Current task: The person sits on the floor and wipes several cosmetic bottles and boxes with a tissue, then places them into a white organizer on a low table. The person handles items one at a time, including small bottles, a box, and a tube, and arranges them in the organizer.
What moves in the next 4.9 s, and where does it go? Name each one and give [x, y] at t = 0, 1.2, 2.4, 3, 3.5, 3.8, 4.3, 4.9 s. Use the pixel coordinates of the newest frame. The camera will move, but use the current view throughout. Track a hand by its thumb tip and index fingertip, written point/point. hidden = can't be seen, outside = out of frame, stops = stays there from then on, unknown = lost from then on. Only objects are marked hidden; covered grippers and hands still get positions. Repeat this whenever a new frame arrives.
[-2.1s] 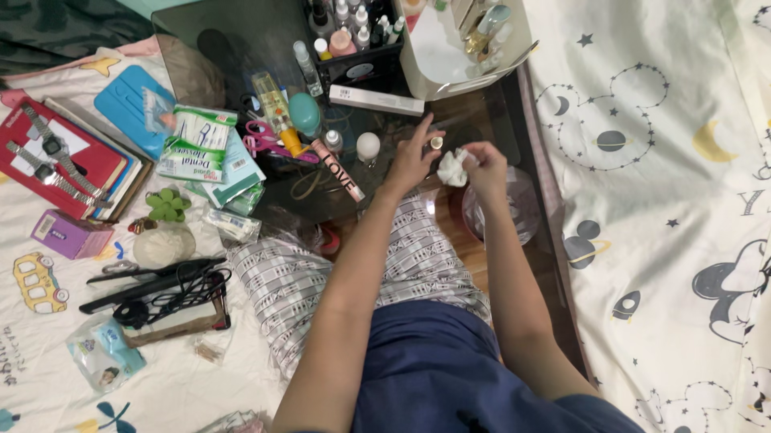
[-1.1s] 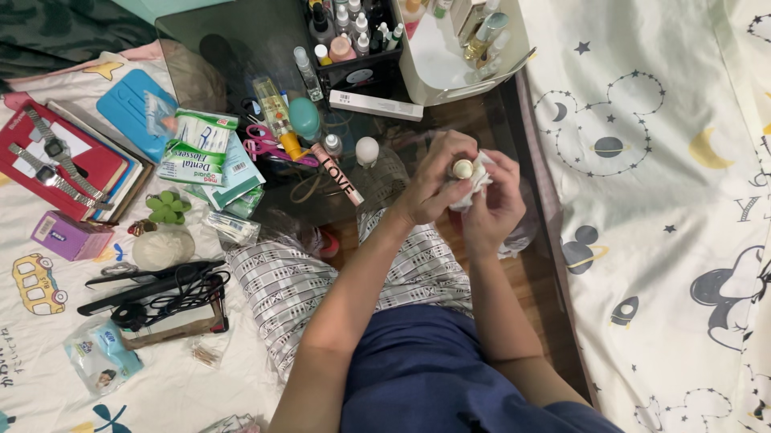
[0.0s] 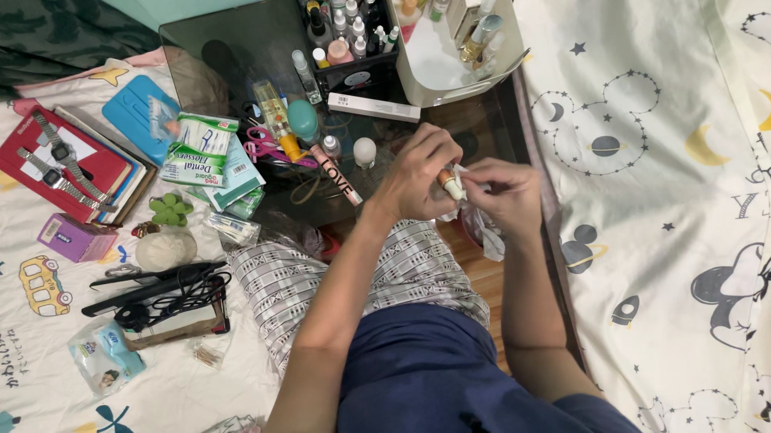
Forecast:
crumpled white tissue: [464, 192] [455, 194] [448, 206] [469, 143] [449, 162] [467, 150] [447, 148] [442, 160]
purple dropper bottle with cream bulb: [448, 179] [447, 178] [438, 201] [448, 141] [431, 137] [427, 144] [421, 135] [427, 144]
left hand: [453, 197]/[452, 162] [469, 190]/[450, 155] [454, 203]/[450, 177] [444, 152]/[454, 121] [403, 143]/[430, 108] [405, 125]/[432, 118] [393, 122]/[421, 114] [430, 142]/[433, 130]
right hand: [463, 185]/[461, 175] [459, 192]/[462, 184] [451, 203]/[452, 192] [459, 153]/[467, 133] [446, 164]/[448, 160] [470, 151]/[472, 140] [453, 139]/[431, 143] [451, 146]/[442, 159]

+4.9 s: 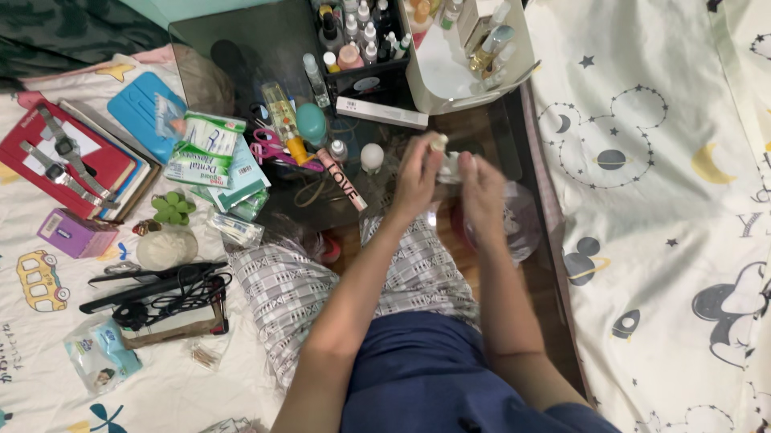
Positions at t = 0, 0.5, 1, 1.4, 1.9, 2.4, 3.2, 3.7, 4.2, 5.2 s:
crumpled white tissue: [451, 168] [486, 115] [437, 25] outside [487, 21] [446, 109] [440, 138] [492, 100] [495, 119] [433, 128]
purple dropper bottle with cream bulb: [437, 152] [453, 123] [429, 41] [438, 15] [440, 3] stops
small clear bottle with white and silver cap: [339, 150] [339, 150] [339, 150] [339, 150] [341, 146] [343, 142] [427, 119] [489, 94] [455, 12] [460, 6]
left hand: [440, 150]/[443, 137] [463, 145]/[443, 95] [412, 125]/[404, 102] [407, 124]/[401, 105] [371, 132]/[348, 121] [351, 136]/[337, 129] [429, 120]/[425, 103] [484, 99]/[495, 83] [460, 14]/[457, 1] [398, 39]/[391, 41]
right hand: [461, 154]/[451, 167] [472, 117]/[475, 107] [434, 35]/[443, 18] [446, 0]/outside [506, 5]/[485, 8] [449, 107]/[445, 96] [464, 125]/[433, 124] [504, 76]/[474, 107] [512, 103]/[491, 117] [437, 133]/[436, 126]

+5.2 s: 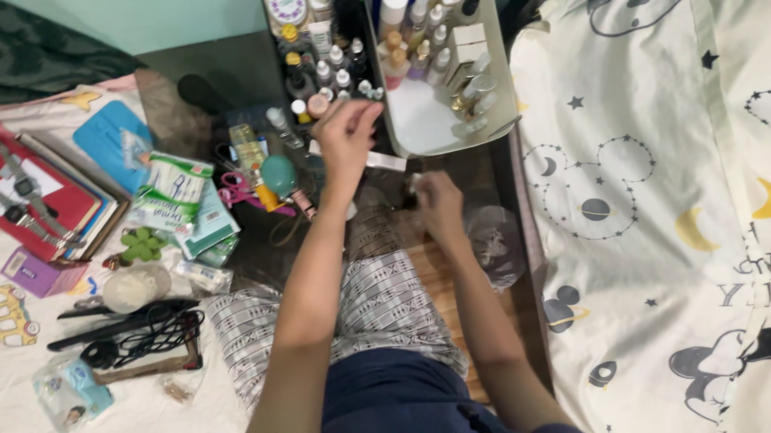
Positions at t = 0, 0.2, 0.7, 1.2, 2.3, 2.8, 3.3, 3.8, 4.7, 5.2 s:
crumpled white tissue: [417, 183] [423, 192] [437, 214] [450, 228] [409, 257] [423, 225] [439, 191] [451, 211] [599, 71] hidden
long slim white box: [371, 159] [362, 158] [402, 187] [410, 221] [367, 240] [389, 255] [392, 257] [411, 236] [511, 99] outside
left hand: [378, 106]/[372, 108] [337, 133]/[326, 158] [357, 190]/[347, 181] [416, 235]/[413, 205] [368, 215]/[373, 206] [360, 213]/[400, 194] [390, 219]/[415, 231] [425, 240]/[418, 219] [455, 189]/[433, 132] [447, 165]/[444, 142]
right hand: [421, 188]/[419, 181] [377, 173]/[381, 159] [416, 213]/[422, 202] [473, 226]/[454, 205] [414, 265]/[414, 267] [395, 234]/[408, 197] [450, 165]/[421, 177] [428, 204]/[428, 188] [565, 80]/[575, 56] outside

